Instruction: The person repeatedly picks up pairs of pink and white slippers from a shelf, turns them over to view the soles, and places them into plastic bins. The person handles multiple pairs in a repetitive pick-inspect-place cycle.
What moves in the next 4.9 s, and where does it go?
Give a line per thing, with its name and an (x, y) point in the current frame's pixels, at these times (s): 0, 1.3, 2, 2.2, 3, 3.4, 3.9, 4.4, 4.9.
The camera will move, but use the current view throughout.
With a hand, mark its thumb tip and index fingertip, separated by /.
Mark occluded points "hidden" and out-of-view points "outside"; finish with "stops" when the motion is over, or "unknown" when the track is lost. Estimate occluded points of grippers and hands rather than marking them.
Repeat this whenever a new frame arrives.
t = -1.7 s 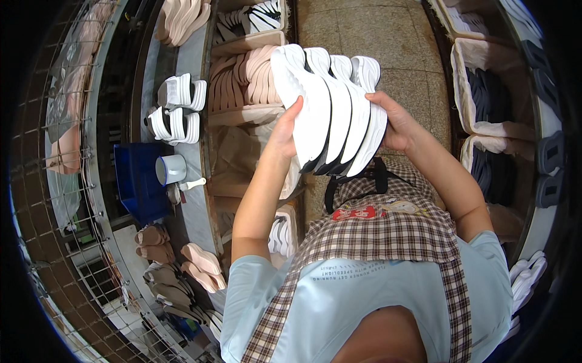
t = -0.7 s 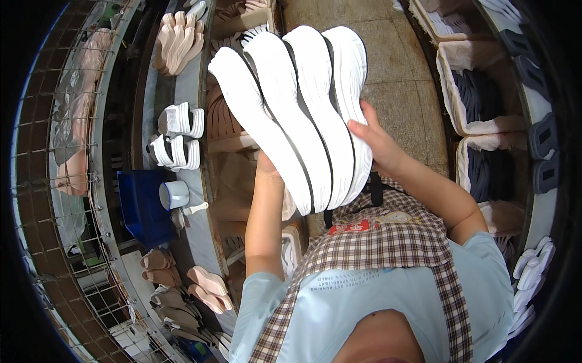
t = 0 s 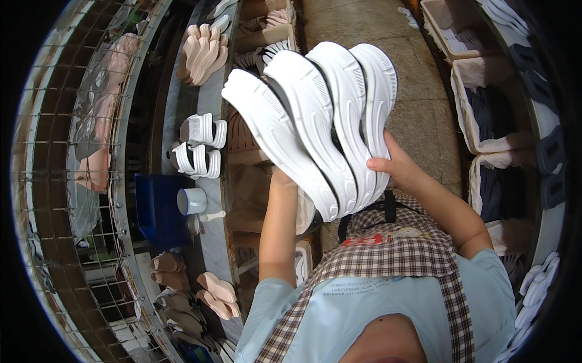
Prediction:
stack of white soles with black tread: (323, 127) (330, 128) (338, 147) (339, 146) (330, 136) (329, 137) (307, 144) (353, 138) (370, 124)
left hand: (283, 132)/(302, 115) (311, 143)/(316, 123) (313, 150)/(329, 139) (312, 149)/(329, 139) (317, 158)/(339, 154) (315, 142)/(338, 138) (298, 130)/(321, 124) (307, 130)/(328, 133) (281, 132)/(299, 138)
right hand: (369, 162)/(368, 126) (372, 149)/(371, 111) (392, 131)/(372, 127) (392, 144)/(374, 132) (399, 117)/(366, 105) (392, 137)/(363, 115) (407, 134)/(377, 128) (400, 136)/(371, 130) (411, 128)/(374, 132)

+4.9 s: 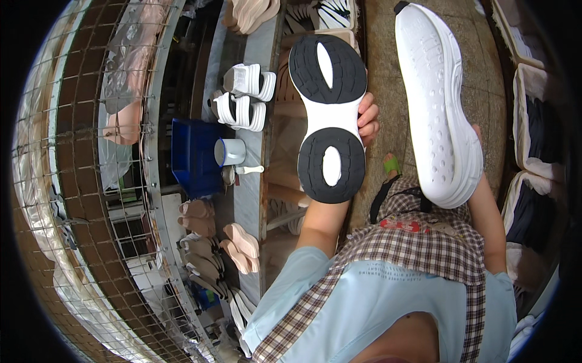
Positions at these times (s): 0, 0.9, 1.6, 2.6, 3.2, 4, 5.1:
stack of white soles with black tread: (435, 111) (315, 101) (355, 118) (312, 295) (304, 313) (276, 223) (274, 222)
single white sole with black tread: (224, 108) (224, 108) (238, 113) (367, 256) (352, 288) (279, 222) (278, 219)
left hand: (338, 99)/(357, 109) (343, 111)/(328, 90) (262, 170)/(232, 158) (340, 244)/(344, 230) (329, 273)/(323, 262) (268, 231)/(256, 223) (281, 225)/(272, 224)
right hand: (474, 126)/(435, 118) (383, 118)/(381, 111) (385, 124)/(386, 112) (359, 257)/(359, 245) (344, 298)/(355, 285) (288, 237)/(287, 235) (399, 280)/(400, 279)

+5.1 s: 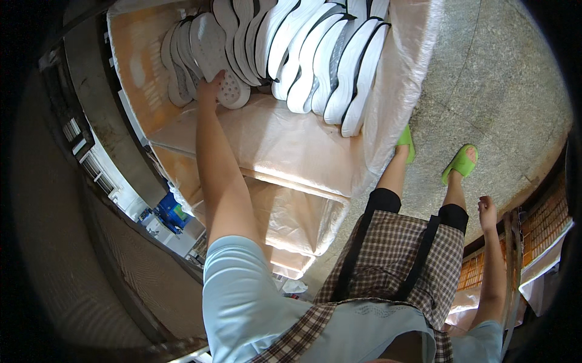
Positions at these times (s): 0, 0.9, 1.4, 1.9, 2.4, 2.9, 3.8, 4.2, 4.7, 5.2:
stack of white soles with black tread: (200, 62) (194, 68) (166, 193) (166, 193) hidden hidden hidden hidden hidden hidden
stack of pink soles: (61, 131) (61, 131) (61, 131) (61, 131) (78, 126) (65, 155) hidden outside outside outside
left hand: (225, 72)/(211, 77) (222, 96)/(197, 90) (331, 298)/(330, 294) (76, 231)/(74, 217) (79, 134)/(93, 115) (71, 158)/(74, 143) outside outside outside outside
right hand: (480, 201)/(480, 198) (467, 188)/(465, 185) (508, 234)/(505, 237) (494, 250)/(493, 250) (465, 248)/(465, 244) (465, 238)/(465, 233) unknown

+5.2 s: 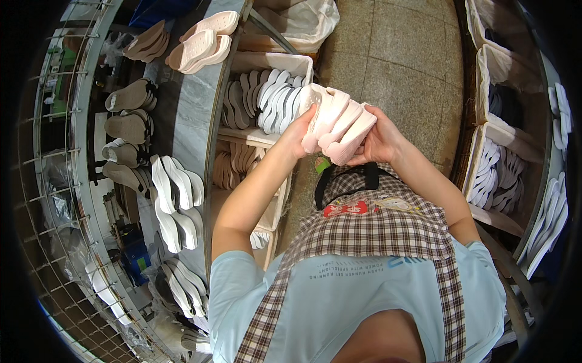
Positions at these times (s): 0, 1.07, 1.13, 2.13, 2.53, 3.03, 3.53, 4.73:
stack of pink soles: (336, 123) (316, 82) (316, 83) (335, 112) (322, 103) (328, 101) (323, 99) (328, 118)
left hand: (314, 102)/(336, 106) (284, 92)/(297, 74) (283, 91)/(294, 73) (296, 111)/(321, 102) (292, 114)/(312, 102) (288, 110)/(311, 99) (276, 106)/(309, 95) (264, 65)/(225, 52)
right hand: (366, 105)/(342, 118) (370, 110)/(360, 74) (370, 112)/(360, 74) (371, 124)/(367, 118) (373, 108)/(362, 76) (376, 109)/(354, 84) (378, 110)/(354, 87) (350, 117)/(332, 101)

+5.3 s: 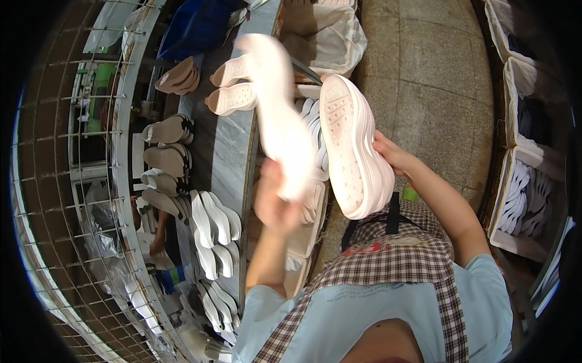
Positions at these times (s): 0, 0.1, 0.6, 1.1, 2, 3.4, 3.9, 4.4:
stack of pink soles: (356, 147) (360, 151) (356, 201) (312, 232) (306, 215) (304, 204) stops
single pink sole: (280, 118) (342, 145) (345, 200) (321, 234) (296, 212) hidden hidden hidden
stack of pink soles: (178, 76) (178, 76) (178, 76) (178, 76) (178, 76) (178, 76) (207, 79) (190, 80)
left hand: (302, 184)/(283, 163) (345, 221)/(337, 201) (324, 195)/(322, 189) (300, 228)/(301, 225) (301, 215)/(294, 207) (180, 82)/(175, 92) (193, 73)/(200, 70) (193, 81)/(197, 78)
right hand: (371, 141)/(361, 131) (373, 143)/(360, 133) (353, 192)/(347, 172) (315, 231)/(322, 212) (317, 252)/(314, 249) (445, 177)/(444, 176) (406, 161)/(410, 158) (406, 141)/(408, 140)

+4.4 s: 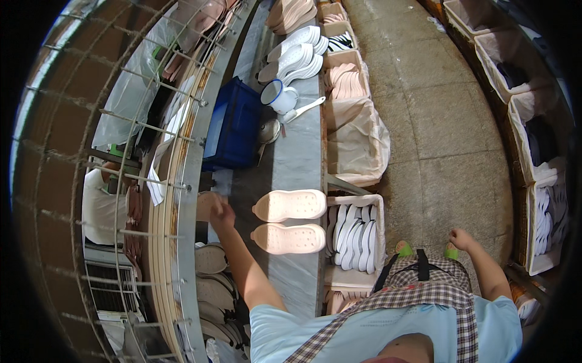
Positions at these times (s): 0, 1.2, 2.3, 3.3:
stack of pink soles: (208, 206) (449, 230) (449, 246) (458, 231)
left hand: (211, 208)/(216, 204) (419, 217)/(430, 202) (425, 225)/(443, 226) (441, 241)/(437, 213)
right hand: (450, 239)/(451, 235) (490, 223)/(464, 204) (475, 230)/(453, 245) (487, 255)/(482, 208)

